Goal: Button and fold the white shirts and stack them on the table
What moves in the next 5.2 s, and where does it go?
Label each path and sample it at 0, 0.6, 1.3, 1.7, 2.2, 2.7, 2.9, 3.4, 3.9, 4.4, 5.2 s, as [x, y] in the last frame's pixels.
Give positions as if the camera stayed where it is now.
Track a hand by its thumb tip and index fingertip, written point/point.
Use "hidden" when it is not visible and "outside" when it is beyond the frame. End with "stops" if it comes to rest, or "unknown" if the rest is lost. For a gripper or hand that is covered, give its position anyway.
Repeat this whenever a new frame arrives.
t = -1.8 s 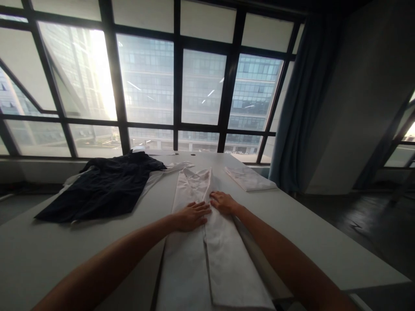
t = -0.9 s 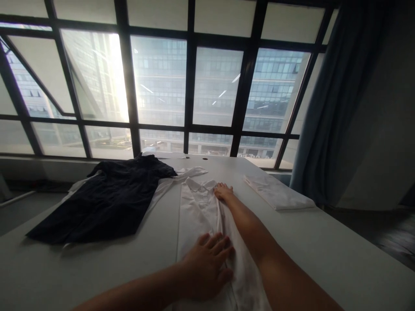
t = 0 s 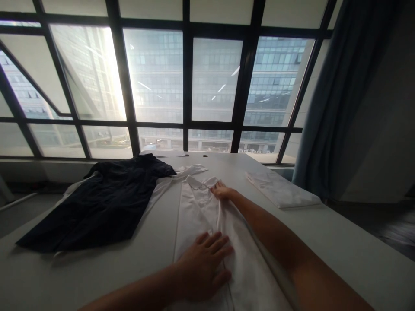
white shirt: [213, 232] [213, 237] [213, 235] [216, 247] [217, 256] [225, 282] [225, 282] [217, 286] [211, 255] [211, 255] [207, 241]
left hand: [232, 273]/[235, 247] [215, 240]/[214, 220] [221, 293]/[214, 265] [218, 289]/[216, 289] [224, 303]/[221, 290] outside/[244, 293] [234, 299]/[240, 278] [223, 269]/[226, 260] [222, 268]/[225, 244] [221, 263]/[224, 240] [176, 242]/[182, 241]
right hand: [210, 186]/[215, 181] [214, 190]/[217, 187] [213, 241]/[223, 237] [228, 229]/[226, 229] [216, 257]/[217, 251] [227, 255]/[225, 225] [226, 233]/[226, 215] [225, 229]/[223, 222] [214, 208]/[214, 199] [211, 187]/[214, 182] [249, 241]/[232, 228]

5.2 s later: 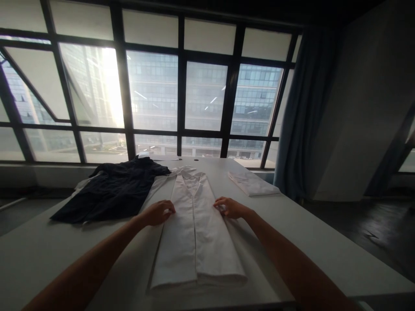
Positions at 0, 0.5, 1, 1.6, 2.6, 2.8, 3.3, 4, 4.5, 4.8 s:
white shirt: [194, 216] [194, 217] [198, 188] [194, 201] [187, 209] [187, 207] [188, 211] [189, 210] [186, 207] [186, 207]
left hand: [172, 213]/[175, 214] [174, 215]/[176, 217] [176, 194]/[176, 199] [180, 207]/[173, 203] unknown
right hand: [223, 214]/[212, 207] [213, 216]/[209, 213] [217, 189]/[215, 196] [214, 199]/[216, 196] [209, 192]/[209, 185] [207, 192]/[207, 186] [210, 205]/[214, 207] [215, 230]/[212, 219] [205, 215]/[205, 205] [199, 212]/[200, 203]

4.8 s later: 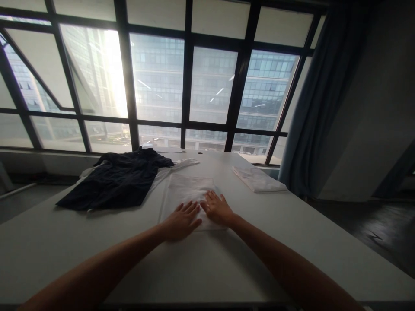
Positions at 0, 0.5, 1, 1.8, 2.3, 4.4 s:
white shirt: [193, 201] [193, 201] [193, 201] [193, 201] [193, 201] [213, 197]
left hand: [201, 219]/[201, 206] [191, 218]/[188, 203] [184, 191]/[179, 184] [186, 200]/[186, 191] [191, 188]/[190, 182] [187, 198]/[183, 186]
right hand: [203, 206]/[204, 196] [208, 206]/[208, 197] [194, 193]/[197, 186] [195, 190]/[197, 184] [199, 192]/[203, 185] [225, 182]/[228, 182]

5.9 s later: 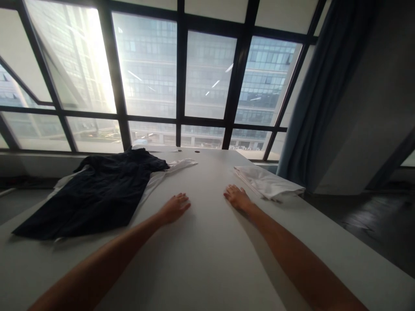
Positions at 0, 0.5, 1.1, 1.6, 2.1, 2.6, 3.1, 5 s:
dark navy short-sleeved shirt: [96, 194] [98, 190] [108, 199] [145, 245] [158, 238] [186, 235] [188, 245] [191, 239]
left hand: [188, 202]/[188, 199] [133, 201]/[130, 202] [166, 196]/[165, 204] [166, 204]/[168, 207] [146, 195]/[148, 193] [163, 230]/[162, 216] [166, 254]/[178, 232] [137, 166]/[140, 163]
right hand: [226, 193]/[227, 189] [222, 210]/[221, 206] [223, 210]/[222, 207] [209, 208]/[204, 194] [211, 201]/[210, 194] [222, 206]/[222, 198] [232, 243]/[223, 219] [258, 196]/[254, 188]

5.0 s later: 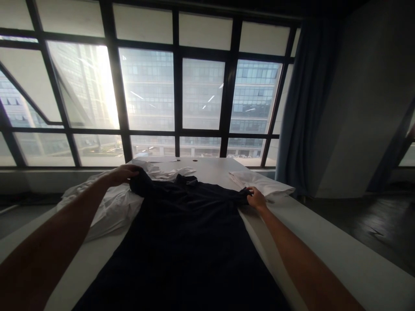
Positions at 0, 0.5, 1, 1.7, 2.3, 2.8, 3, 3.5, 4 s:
dark navy short-sleeved shirt: [188, 238] [187, 237] [187, 238] [191, 244] [188, 227] [189, 223] stops
left hand: [139, 172]/[141, 169] [149, 158]/[149, 154] [157, 193]/[156, 192] [167, 208]/[165, 203] [177, 179]/[173, 183] [179, 179]/[179, 181] [176, 179]/[176, 177] [178, 177]/[178, 180] [177, 176]/[175, 184]
right hand: [249, 196]/[246, 189] [250, 194]/[244, 192] [232, 197]/[232, 197] [223, 212]/[225, 199] [197, 181]/[199, 184] [197, 180]/[196, 177] [199, 180]/[197, 177] [196, 173]/[199, 181] [197, 172]/[200, 179]

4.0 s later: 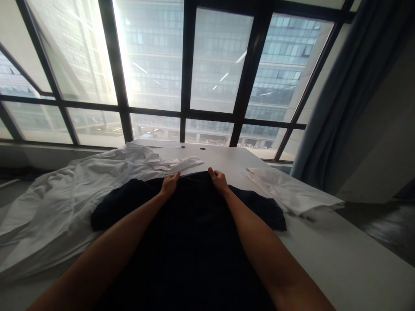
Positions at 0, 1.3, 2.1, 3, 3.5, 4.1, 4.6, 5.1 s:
left hand: [180, 171]/[176, 182] [180, 174]/[184, 169] [190, 185]/[189, 182] [193, 185]/[193, 185] [193, 201]/[192, 202] [200, 195]/[197, 201] stops
right hand: [208, 168]/[210, 177] [186, 186]/[187, 183] [204, 179]/[203, 179] [200, 194]/[203, 193] [197, 206]/[198, 200] [204, 194]/[202, 196] [201, 197]/[200, 195] [201, 195]/[198, 195]

